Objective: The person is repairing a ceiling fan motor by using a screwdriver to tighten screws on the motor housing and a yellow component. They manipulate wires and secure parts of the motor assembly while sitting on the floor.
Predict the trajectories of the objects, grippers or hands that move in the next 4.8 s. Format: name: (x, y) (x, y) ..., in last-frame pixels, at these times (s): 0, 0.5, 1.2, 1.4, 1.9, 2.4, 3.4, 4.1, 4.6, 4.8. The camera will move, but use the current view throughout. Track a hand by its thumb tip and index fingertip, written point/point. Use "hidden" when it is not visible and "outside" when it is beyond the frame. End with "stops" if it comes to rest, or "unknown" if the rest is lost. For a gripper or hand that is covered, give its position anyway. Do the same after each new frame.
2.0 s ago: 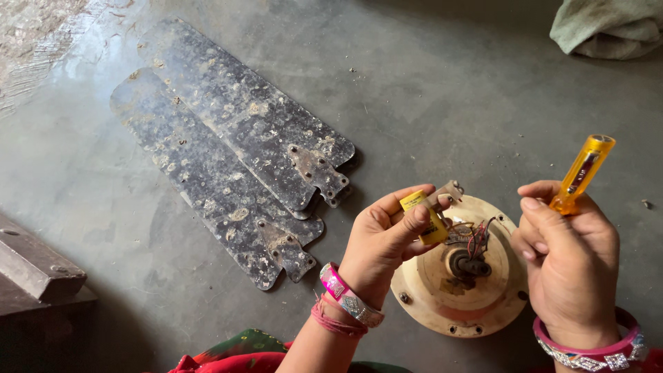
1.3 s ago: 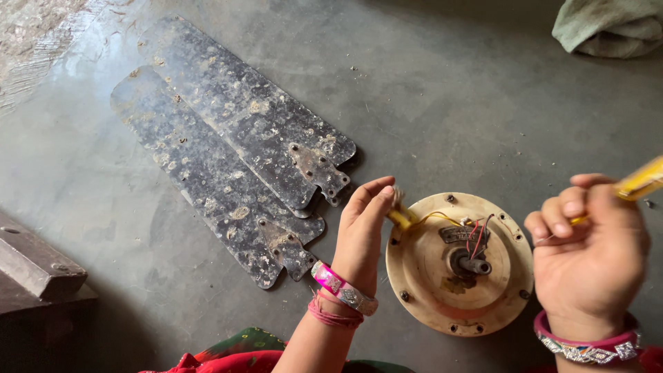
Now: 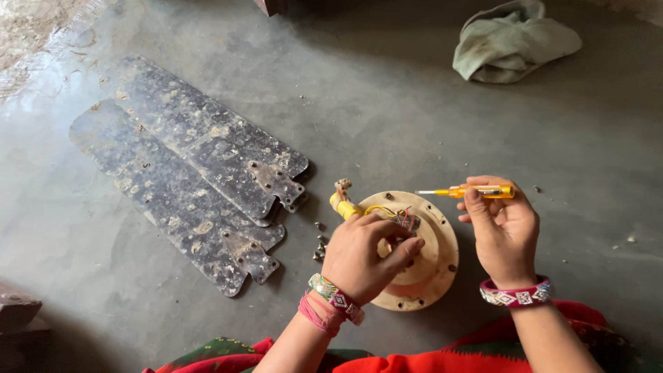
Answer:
yellow screwdriver: (468, 192) (466, 194) (467, 183) (469, 186) (479, 191) (485, 196) (474, 194) (468, 257) (444, 244) (442, 241)
round cream fan motor: (403, 251) (400, 249) (406, 242) (400, 242) (389, 246) (388, 246) (384, 245) (385, 239) stops
left hand: (419, 244)/(407, 236) (409, 262)/(412, 248) (414, 232)/(420, 221) (405, 234)/(421, 224) (391, 234)/(413, 224) (391, 235)/(411, 226) (396, 241)/(411, 231) (400, 248)/(400, 233) (414, 273)/(400, 218) (413, 288)/(394, 223)
right hand: (472, 193)/(472, 183) (470, 194)/(466, 186) (469, 185)/(469, 176) (474, 186)/(474, 179) (484, 185)/(485, 186) (476, 187)/(485, 194) (458, 190)/(476, 194) (466, 264)/(473, 249) (460, 253)/(457, 245) (459, 250)/(451, 239)

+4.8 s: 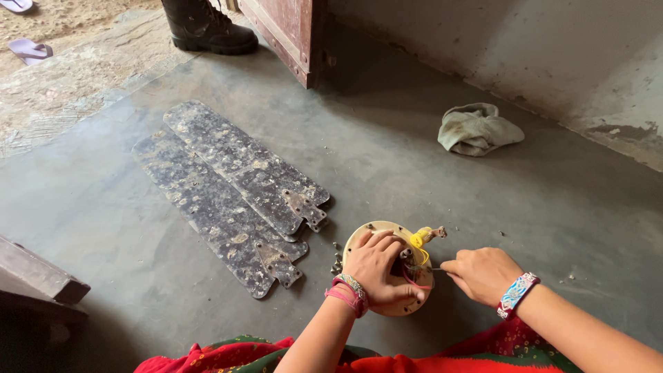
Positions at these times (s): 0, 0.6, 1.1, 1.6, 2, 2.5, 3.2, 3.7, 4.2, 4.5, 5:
round cream fan motor: (387, 268) (392, 269) (394, 269) (397, 268) (396, 262) (392, 257) (391, 259) (392, 261) (394, 257) stops
left hand: (420, 297)/(403, 247) (416, 279)/(408, 246) (418, 270)/(411, 245) (411, 267)/(416, 244) (412, 263)/(414, 243) (409, 260)/(409, 242) (408, 263)/(410, 243) (409, 263)/(413, 245) (412, 259)/(415, 243) (409, 256)/(416, 242) (411, 256)/(416, 237)
right hand: (453, 276)/(446, 268) (454, 272)/(459, 275) (449, 268)/(451, 269) (457, 270)/(462, 273) (461, 268)/(463, 268) (447, 261)/(460, 267) (452, 265)/(456, 277) (449, 271)/(459, 287) (463, 273)/(461, 275) (461, 271)/(462, 271) (456, 275)/(456, 276)

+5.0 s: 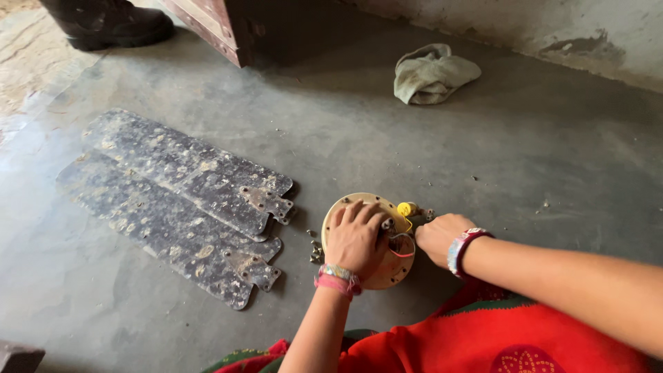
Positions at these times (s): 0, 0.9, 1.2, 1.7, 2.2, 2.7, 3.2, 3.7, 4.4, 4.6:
yellow screwdriver: hidden (405, 259) (400, 261) (404, 242) (407, 219) (362, 236) (359, 241) (360, 239) (363, 237) (372, 230)
round cream fan motor: (369, 240) (378, 219) (386, 213) (387, 213) (385, 213) stops
left hand: (387, 237)/(388, 214) (359, 236)/(369, 248) (338, 221)/(362, 230) (328, 212)/(364, 213) (313, 211)/(350, 212) (312, 216)/(355, 222) (312, 214)/(352, 222) (312, 214)/(353, 225) (318, 209)/(353, 222) (319, 209)/(351, 222)
right hand: (436, 241)/(436, 242) (406, 259)/(422, 274) (405, 261)/(420, 271) (393, 265)/(399, 267) (399, 227)/(389, 220) (369, 239)/(372, 229) (367, 241)/(368, 231) (365, 237)/(365, 237) (369, 237)/(366, 229) (367, 225)/(367, 228)

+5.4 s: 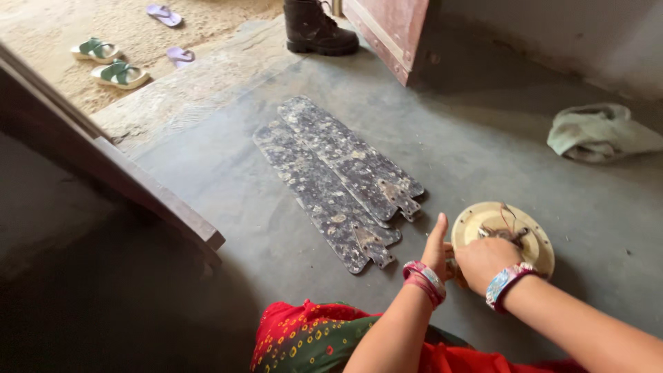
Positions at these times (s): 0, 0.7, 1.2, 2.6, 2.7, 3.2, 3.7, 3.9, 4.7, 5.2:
yellow screwdriver: hidden hidden hidden hidden hidden (477, 256) (493, 244) (493, 239) (497, 219) (498, 220)
left hand: (441, 214)/(467, 245) (446, 220)/(469, 250) (447, 226)/(463, 249) (459, 236)/(464, 243) (457, 236)/(466, 239) (450, 235)/(456, 242) (442, 243)/(453, 245) (441, 239)/(453, 240) (450, 250)/(462, 240) (447, 250)/(461, 239)
right hand: (466, 267)/(472, 265) (481, 273)/(486, 275) (471, 270)/(476, 272) (481, 263)/(481, 264) (479, 259)/(482, 260) (488, 258)/(479, 257) (486, 248)/(485, 242) (497, 239)/(487, 232) (495, 214)/(503, 210) (502, 218)/(501, 204)

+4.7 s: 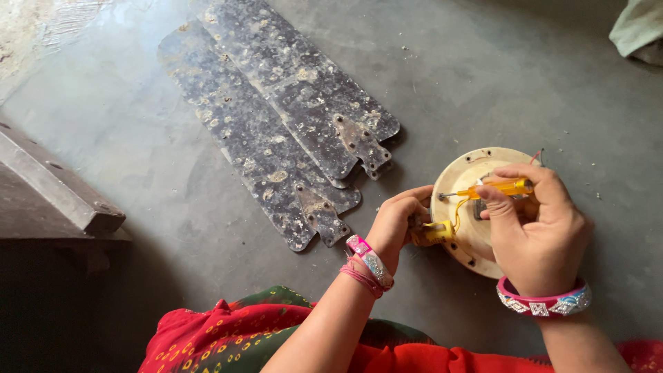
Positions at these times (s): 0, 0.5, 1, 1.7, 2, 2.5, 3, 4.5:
yellow screwdriver: (487, 191) (488, 190) (484, 188) (478, 189) (480, 189) (480, 183) (494, 186) (473, 203)
right hand: (485, 182)/(500, 174) (497, 187)/(499, 164) (488, 186)/(505, 176) (482, 189)/(497, 175) (485, 188)/(497, 177) (501, 182)/(503, 162) (509, 176)/(530, 163) (481, 210)/(480, 191)

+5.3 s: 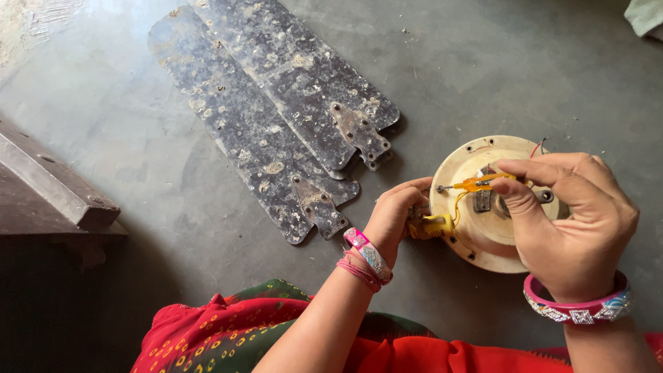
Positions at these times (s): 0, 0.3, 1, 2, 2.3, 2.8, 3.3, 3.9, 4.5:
yellow screwdriver: (481, 183) (482, 183) (477, 190) (484, 186) (484, 182) (488, 184) (495, 180) (489, 183) (489, 181)
right hand: (495, 174)/(509, 172) (495, 178)/(505, 171) (498, 188)/(489, 175) (488, 183)/(500, 163) (517, 177)/(498, 164) (499, 184)/(516, 170) (500, 175)/(524, 171) (486, 181)/(514, 175) (493, 177)/(510, 159)

